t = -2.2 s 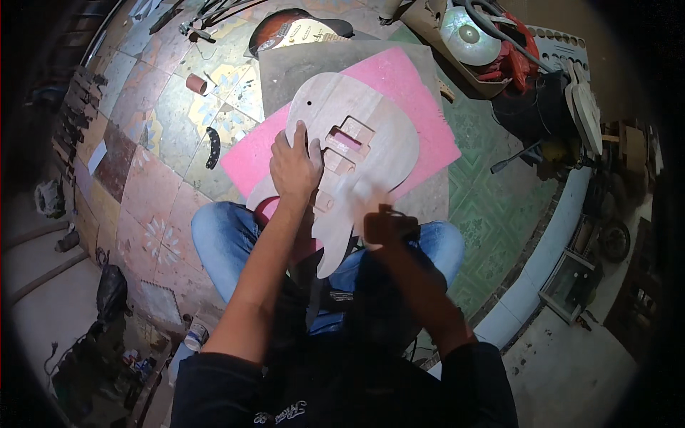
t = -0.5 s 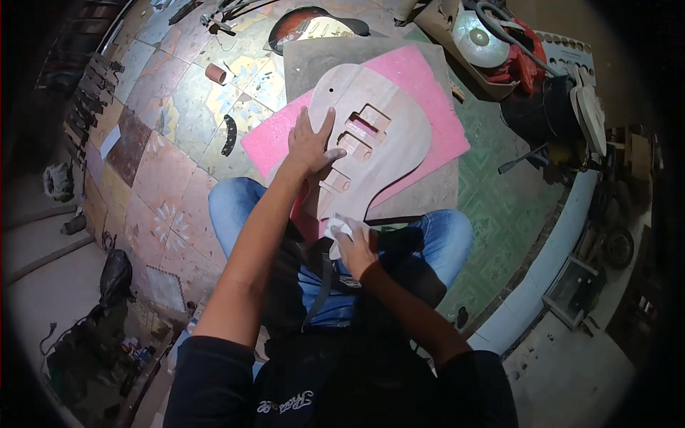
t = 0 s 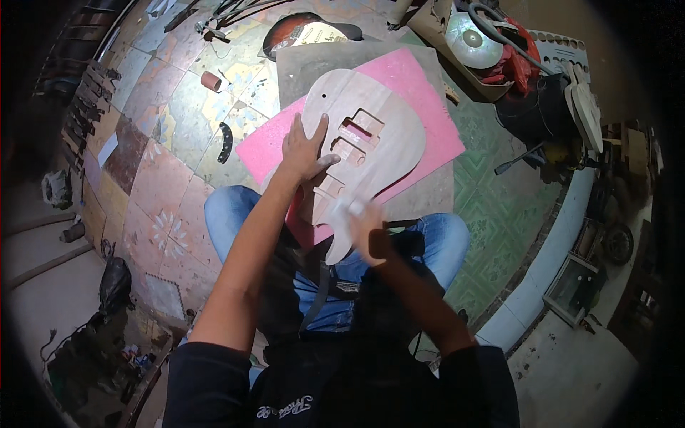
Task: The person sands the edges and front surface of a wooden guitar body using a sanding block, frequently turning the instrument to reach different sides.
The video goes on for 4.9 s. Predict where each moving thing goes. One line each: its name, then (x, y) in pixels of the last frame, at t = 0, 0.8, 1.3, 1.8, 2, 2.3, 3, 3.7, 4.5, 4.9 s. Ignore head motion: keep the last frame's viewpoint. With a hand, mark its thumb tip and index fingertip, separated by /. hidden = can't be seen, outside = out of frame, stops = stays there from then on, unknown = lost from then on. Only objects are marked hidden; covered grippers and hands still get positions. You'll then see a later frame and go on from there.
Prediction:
folded white sandpaper pad: (348, 211) (394, 165) (412, 142) (425, 130) (412, 161) (404, 157) (400, 128) (402, 122) (381, 159) (351, 197)
left hand: (331, 162)/(318, 118) (341, 181)/(315, 119) (343, 181)/(317, 118) unknown
right hand: (346, 211)/(349, 196) (393, 165)/(401, 146) (409, 146)/(418, 132) (415, 141)/(426, 129) (407, 159)/(417, 148) (402, 159)/(412, 144) (397, 140)/(405, 123) (401, 134)/(408, 119) (384, 160)/(388, 142) (349, 212)/(345, 197)

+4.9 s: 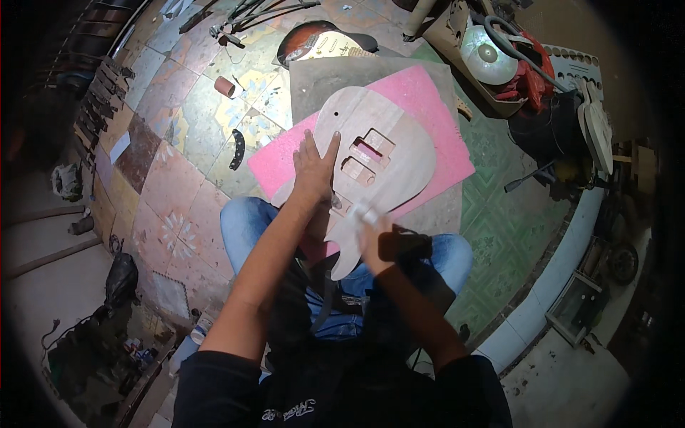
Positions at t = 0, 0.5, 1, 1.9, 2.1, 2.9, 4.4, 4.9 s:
unfinished wooden electric guitar body: (360, 167) (363, 167) (360, 166) (361, 166) (356, 166) (359, 163) (355, 182) (378, 184)
folded white sandpaper pad: (363, 214) (355, 230) (346, 237) (341, 233) (394, 174) (445, 147) (415, 221) (413, 217)
left hand: (327, 191)/(335, 132) (327, 184)/(337, 132) (330, 184)/(341, 132) (326, 187)/(334, 134) (328, 187)/(337, 132) (329, 186)/(333, 129) (359, 268)/(348, 227) (378, 224)/(363, 192)
right hand: (360, 229)/(357, 213) (360, 229)/(364, 212) (358, 244)/(359, 228) (342, 244)/(348, 224) (388, 184)/(398, 167) (437, 150)/(447, 142) (425, 210)/(426, 203) (422, 210)/(423, 202)

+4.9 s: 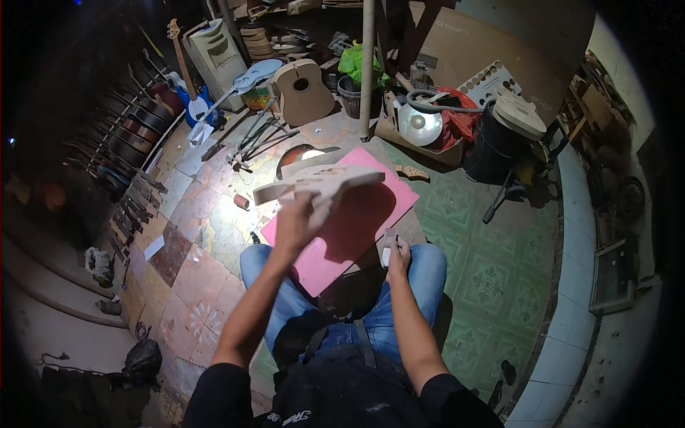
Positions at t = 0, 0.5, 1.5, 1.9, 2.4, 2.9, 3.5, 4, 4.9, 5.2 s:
unfinished wooden electric guitar body: (321, 184) (309, 180) (309, 186) (311, 183) (320, 190) (334, 212) (331, 228) (321, 231) stops
folded white sandpaper pad: (389, 249) (386, 250) (384, 251) (386, 253) (404, 225) (390, 265) (378, 268) (360, 252) (368, 217) (373, 216)
left hand: (328, 205)/(317, 193) (262, 122)/(268, 127) (259, 162)/(253, 149) (284, 178)/(273, 174) (301, 154)/(288, 141) (351, 170)/(336, 169) (359, 220)/(339, 181) (350, 212)/(341, 194) (333, 222)/(325, 206) (337, 222)/(328, 206)
right hand: (392, 239)/(394, 237) (388, 238)/(390, 239) (383, 241)/(386, 242) (383, 241)/(387, 242) (420, 216)/(406, 211) (404, 258)/(395, 250) (378, 259)/(386, 258) (355, 259)/(362, 247) (364, 232)/(368, 221) (365, 235)/(366, 224)

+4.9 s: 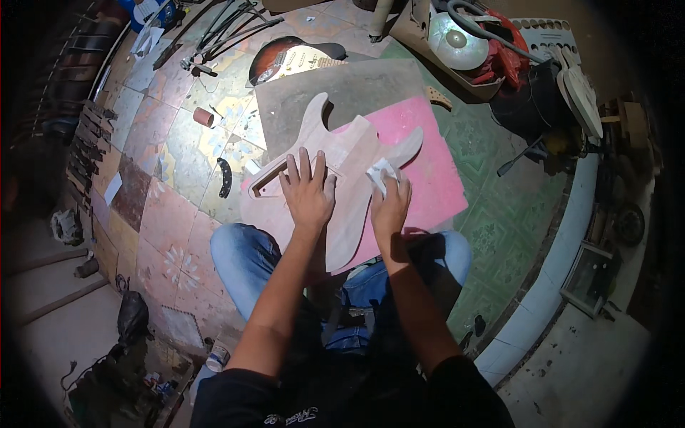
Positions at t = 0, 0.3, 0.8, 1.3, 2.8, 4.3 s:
folded white sandpaper pad: (381, 174) (388, 173) (379, 165) (368, 208) (371, 208) (374, 169)
left hand: (331, 178)/(321, 153) (337, 177)/(324, 153) (345, 176)/(324, 150) (346, 177)/(334, 154) unknown
right hand: (374, 195)/(382, 181) (374, 198)/(377, 183) (378, 178)/(385, 162) (372, 212)/(372, 196) (377, 214)/(373, 198) (379, 181)/(382, 165)

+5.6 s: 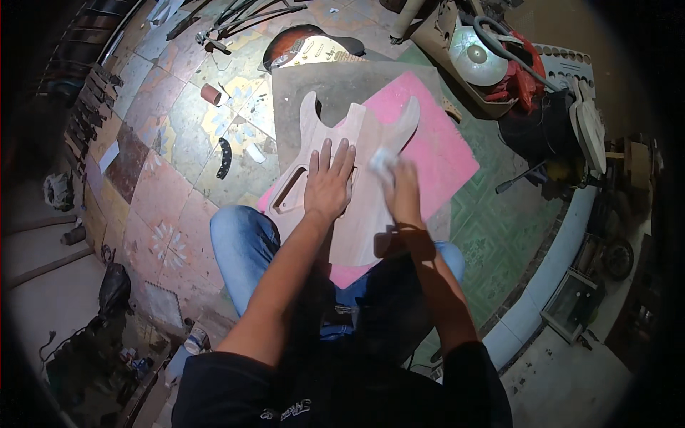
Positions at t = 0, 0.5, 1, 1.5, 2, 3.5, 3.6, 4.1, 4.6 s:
folded white sandpaper pad: (382, 164) (382, 170) (376, 222) (382, 202) (391, 155) (377, 191) (393, 147) (377, 175) (378, 224)
right hand: (380, 201)/(378, 187) (385, 191)/(382, 176) (378, 227)/(377, 214) (384, 210)/(385, 198) (383, 184)/(387, 169) (381, 198)/(385, 184) (385, 174)/(392, 161) (380, 199)/(381, 185) (379, 224)/(380, 209)

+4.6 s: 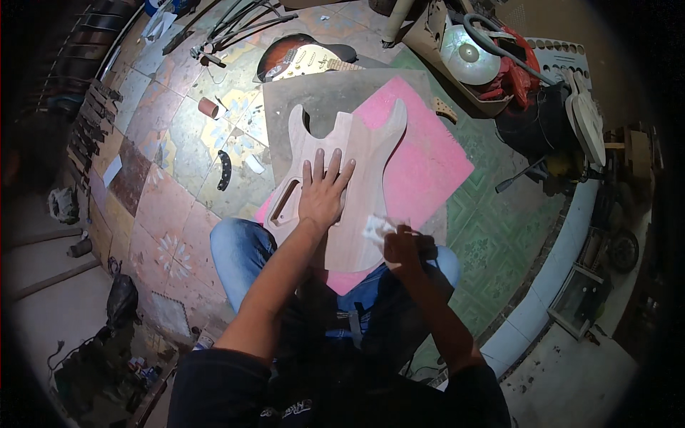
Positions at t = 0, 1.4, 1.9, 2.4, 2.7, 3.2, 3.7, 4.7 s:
unfinished wooden electric guitar body: (330, 193) (332, 190) (333, 188) (333, 188) (333, 188) (333, 188) (333, 188) (351, 178)
folded white sandpaper pad: (378, 230) (411, 206) (411, 206) (409, 204) (408, 204) (408, 204) (409, 204) (374, 185)
left hand: (340, 191)/(352, 162) (354, 246)/(372, 203) (376, 196)/(377, 150) (376, 200)/(379, 160) (375, 239)/(380, 197) (368, 198)/(367, 156) (363, 264)/(354, 223) (329, 190)/(322, 170)
right hand: (378, 230)/(379, 216) (408, 206)/(421, 202) (406, 204)/(418, 201) (405, 203)/(416, 200) (406, 201)/(416, 200) (406, 200)/(415, 199) (405, 200)/(417, 199) (369, 205)/(373, 193)

